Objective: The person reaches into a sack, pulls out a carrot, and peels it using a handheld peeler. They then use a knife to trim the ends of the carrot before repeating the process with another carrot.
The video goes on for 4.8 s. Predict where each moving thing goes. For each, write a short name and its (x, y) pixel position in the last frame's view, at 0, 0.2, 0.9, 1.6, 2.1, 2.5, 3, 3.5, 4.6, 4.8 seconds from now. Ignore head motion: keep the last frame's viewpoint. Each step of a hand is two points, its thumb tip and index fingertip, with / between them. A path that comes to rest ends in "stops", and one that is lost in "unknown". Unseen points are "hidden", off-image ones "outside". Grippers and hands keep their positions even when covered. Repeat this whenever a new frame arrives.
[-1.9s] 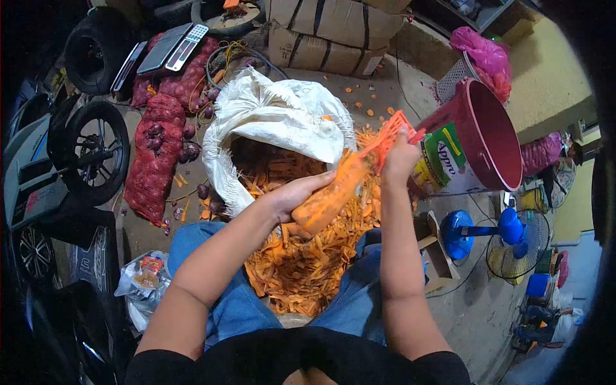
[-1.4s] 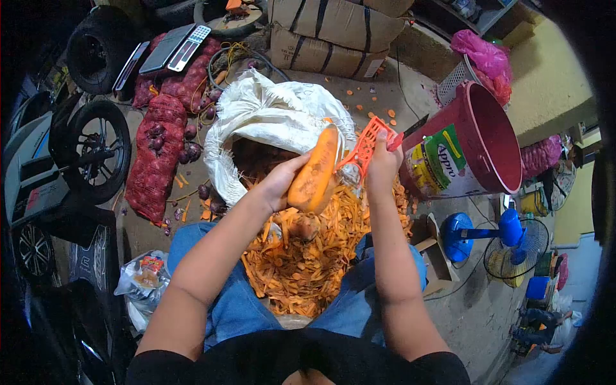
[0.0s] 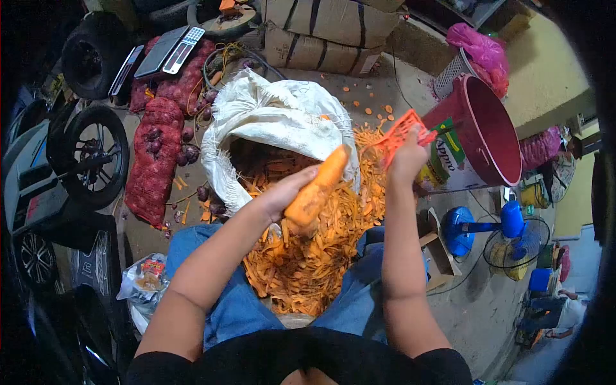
large orange carrot: (318, 189) (311, 172) (314, 168) (314, 174) (306, 163) (312, 167) (329, 192) (311, 171) (309, 173) (314, 175)
orange plastic peeler: (397, 138) (362, 142) (326, 163) (369, 137) (351, 147) (325, 161) (379, 134) (344, 152) (343, 180) (347, 183)
red-handled knife: (436, 134) (399, 132) (364, 139) (409, 133) (389, 132) (363, 141) (411, 133) (381, 135) (341, 154) (347, 160)
left hand: (317, 168)/(331, 171) (305, 155)/(321, 163) (309, 151)/(327, 153) (310, 158)/(324, 157) (298, 147)/(315, 154) (308, 154)/(325, 155) (324, 177)/(340, 175) (304, 157)/(318, 159) (321, 182)/(319, 160) (324, 189)/(322, 166)
right hand: (414, 126)/(408, 128) (381, 126)/(376, 132) (345, 141)/(340, 142) (391, 127)/(384, 133) (368, 128)/(361, 132) (342, 140)/(337, 144) (398, 128)/(397, 131) (366, 132)/(360, 136) (350, 167)/(351, 157) (351, 168)/(351, 158)

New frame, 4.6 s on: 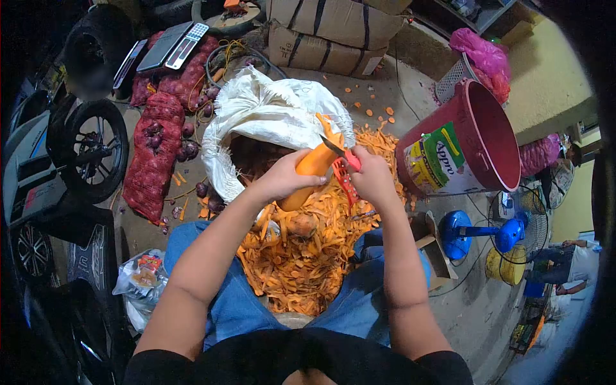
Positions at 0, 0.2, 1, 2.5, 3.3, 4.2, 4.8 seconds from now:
large orange carrot: (311, 171) (316, 174) (307, 161) (313, 182) (315, 194) (322, 184) (324, 173)
orange plastic peeler: (345, 180) (348, 183) (320, 198) (338, 203) (374, 181) (352, 190) (356, 165)
red-handled knife: (344, 154) (349, 159) (335, 150) (337, 175) (388, 157) (365, 164) (376, 155)
left hand: (323, 181)/(321, 159) (326, 188)/(325, 165) (312, 166)/(309, 140) (316, 215)/(323, 184) (310, 199)/(325, 192) (297, 148)/(326, 157) (300, 164)/(312, 164)
right hand: (351, 167)/(353, 157) (353, 168)/(353, 158) (317, 162)/(308, 156) (338, 180)/(341, 173) (376, 163)/(376, 167) (355, 172)/(355, 177) (361, 149)/(349, 147)

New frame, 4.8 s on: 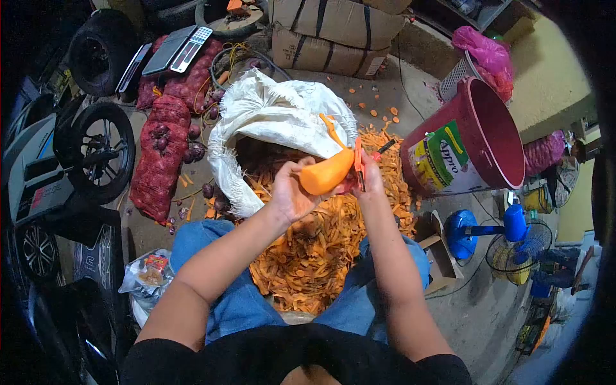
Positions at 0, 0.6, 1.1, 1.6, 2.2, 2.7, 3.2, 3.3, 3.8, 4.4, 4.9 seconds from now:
large orange carrot: (326, 171) (324, 178) (332, 199) (315, 179) (329, 196) (321, 180) (326, 180) (329, 180) (324, 183) (493, 129) hidden
orange plastic peeler: (359, 164) (348, 160) (376, 151) (332, 167) (413, 147) (381, 155) (384, 154) (386, 155) (413, 154) (494, 199) (479, 184)
red-handled knife: (378, 153) (387, 137) (408, 143) (371, 145) (447, 146) (413, 147) (418, 153) (424, 151) (451, 152) (489, 207) (480, 193)
left hand: (302, 162)/(314, 163) (322, 162)/(340, 170) (332, 175)/(347, 182) (319, 160)/(337, 167) (330, 179)/(341, 182) (320, 163)/(333, 170) (327, 166)/(334, 170) (329, 169)/(332, 167) (327, 176)/(326, 174) (489, 117)/(478, 110) (280, 168)/(277, 166)
right hand: (364, 148)/(351, 146) (363, 138)/(355, 140) (390, 139)/(388, 143) (352, 144)/(350, 146) (430, 140)/(423, 145) (398, 140)/(392, 147) (400, 141)/(397, 148) (401, 142)/(396, 147) (433, 145)/(429, 146) (508, 200)/(501, 193) (492, 178)/(485, 174)

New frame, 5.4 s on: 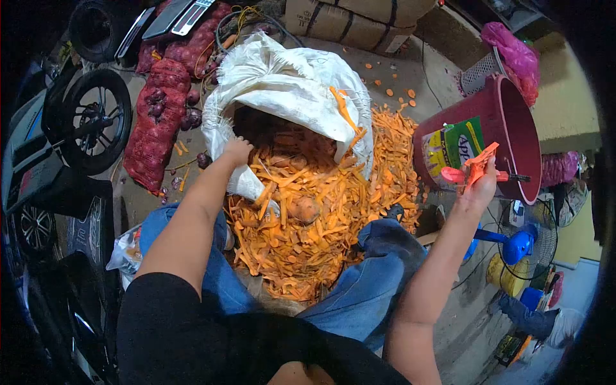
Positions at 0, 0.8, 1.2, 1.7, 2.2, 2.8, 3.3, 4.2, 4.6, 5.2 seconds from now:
smaller orange carrot: hidden hidden hidden hidden (310, 160) (348, 170) (340, 178) (338, 185) (333, 172) (358, 196)
orange plastic peeler: (480, 165) (458, 149) (450, 152) (443, 152) (429, 156) (404, 151) (382, 146) (359, 152) (412, 138) (412, 140)
red-handled knife: (486, 176) (464, 155) (454, 157) (453, 155) (469, 154) (449, 144) (428, 131) (399, 136) (456, 139) (443, 142)
left hand: (244, 155)/(246, 149) (233, 157)/(226, 155) (256, 137)/(257, 128) (250, 145)/(247, 129) (263, 160)/(305, 136) (339, 148)/(360, 154) (337, 150)/(359, 157) (338, 158)/(357, 171) (336, 156)/(352, 165) (351, 177)/(365, 196)
right hand: (495, 159)/(488, 152) (467, 136)/(460, 130) (456, 138)/(449, 133) (454, 136)/(445, 132) (449, 142)/(441, 138) (430, 135)/(418, 134) (406, 124)/(394, 130) (384, 131)/(380, 135) (435, 129)/(422, 134) (429, 133)/(424, 139)

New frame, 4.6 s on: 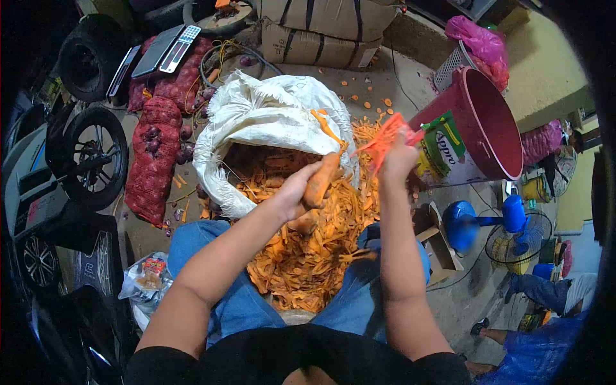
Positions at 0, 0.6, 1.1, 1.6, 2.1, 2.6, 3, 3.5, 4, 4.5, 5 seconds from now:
smaller orange carrot: (321, 180) (344, 196) (318, 182) (341, 207) (318, 191) (315, 188) (333, 195) (330, 196) (320, 191) (319, 192) (319, 179)
orange plastic peeler: (385, 141) (386, 142) (331, 158) (392, 145) (329, 161) (332, 158) (392, 142) (375, 140) (341, 156) (326, 165) (341, 154)
red-handled knife: (424, 133) (414, 139) (371, 134) (422, 141) (364, 141) (370, 138) (426, 136) (409, 132) (379, 137) (360, 140) (385, 132)
left hand: (322, 166)/(337, 172) (336, 180)/(351, 196) (311, 158)/(333, 164) (333, 182)/(346, 198) (316, 161)/(334, 174) (314, 160)/(332, 171) (329, 172)/(342, 186) (329, 172)/(342, 187) (320, 165)/(337, 179) (316, 157)/(336, 166) (318, 158)/(336, 168)
right hand: (403, 129)/(393, 135) (400, 133)/(397, 139) (350, 136)/(346, 139) (402, 134)/(396, 142) (349, 138)/(344, 143) (358, 133)/(355, 139) (405, 129)/(399, 135) (392, 127)/(387, 133) (366, 131)/(362, 136) (345, 140)/(343, 143) (365, 131)/(359, 137)

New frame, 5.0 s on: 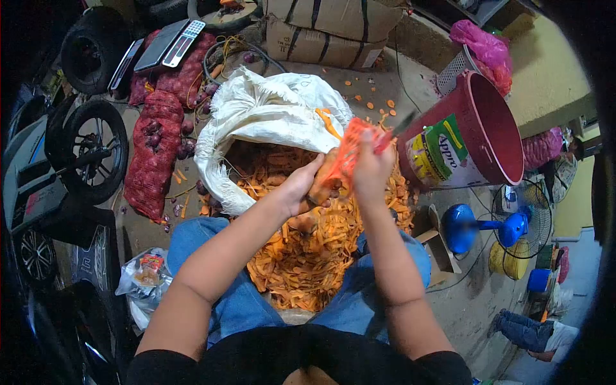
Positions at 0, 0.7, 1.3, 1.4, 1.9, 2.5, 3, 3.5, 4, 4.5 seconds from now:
smaller orange carrot: (324, 178) (323, 190) (323, 188) (329, 187) (333, 180) (317, 169) (340, 197) (321, 190) (336, 202) (320, 189)
orange plastic peeler: (347, 154) (334, 162) (334, 161) (340, 158) (345, 154) (378, 142) (395, 140) (335, 159) (400, 137) (330, 160)
red-handled knife: (393, 134) (372, 140) (371, 142) (376, 138) (379, 133) (419, 132) (426, 136) (380, 135) (433, 135) (371, 138)
left hand: (324, 157)/(341, 167) (322, 157)/(339, 166) (327, 157)/(343, 168) (328, 155)/(345, 165) (330, 153)/(346, 167) (309, 154)/(330, 163) (333, 175)/(346, 194) (320, 162)/(337, 173) (329, 178)/(344, 199) (318, 159)/(337, 168)
right hand: (373, 131)/(366, 137) (356, 139)/(352, 143) (361, 138)/(356, 141) (361, 136)/(357, 140) (364, 130)/(358, 137) (397, 127)/(387, 130) (411, 130)/(407, 133) (357, 135)/(350, 139) (414, 126)/(407, 129) (351, 136)/(345, 142)

